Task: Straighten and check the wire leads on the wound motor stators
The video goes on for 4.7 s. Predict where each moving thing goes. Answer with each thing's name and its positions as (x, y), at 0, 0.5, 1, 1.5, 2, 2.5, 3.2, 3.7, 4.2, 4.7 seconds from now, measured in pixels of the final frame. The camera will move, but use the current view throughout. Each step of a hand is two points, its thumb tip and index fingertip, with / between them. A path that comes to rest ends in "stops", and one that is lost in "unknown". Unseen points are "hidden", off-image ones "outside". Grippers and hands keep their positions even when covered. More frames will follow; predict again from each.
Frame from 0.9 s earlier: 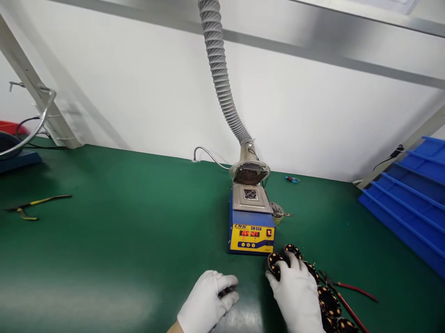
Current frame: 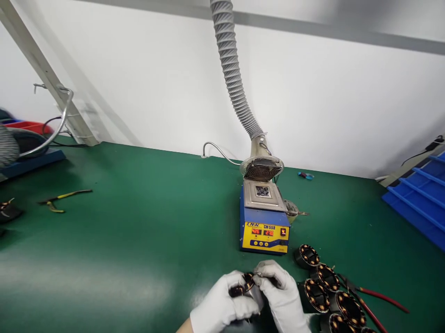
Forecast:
copper-wound motor stator: (244, 287) (236, 280) (239, 288) (237, 290) (238, 287) (246, 284) (235, 289) (230, 294) stops
left hand: (261, 308)/(248, 300) (242, 297)/(241, 275) (223, 253)/(228, 260) (229, 255)/(231, 264) (223, 250)/(223, 248) (243, 288)/(243, 267) (220, 253)/(220, 250) (215, 248)/(218, 245) (221, 253)/(222, 254) (231, 271)/(229, 267)
right hand: (258, 275)/(262, 278) (246, 281)/(232, 276) (245, 281)/(230, 277) (244, 281)/(230, 281) (245, 282)/(231, 274) (251, 269)/(234, 275) (224, 303)/(229, 273) (217, 303)/(225, 285) (223, 304)/(225, 284) (224, 304)/(227, 286)

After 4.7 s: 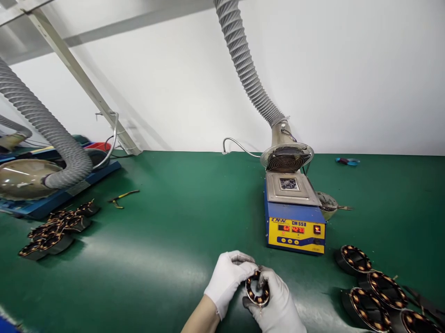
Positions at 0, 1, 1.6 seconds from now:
left hand: (256, 266)/(254, 262) (253, 267)/(262, 269) (252, 266)/(248, 264)
right hand: (253, 296)/(254, 280) (254, 297)/(255, 269) (254, 295)/(256, 265)

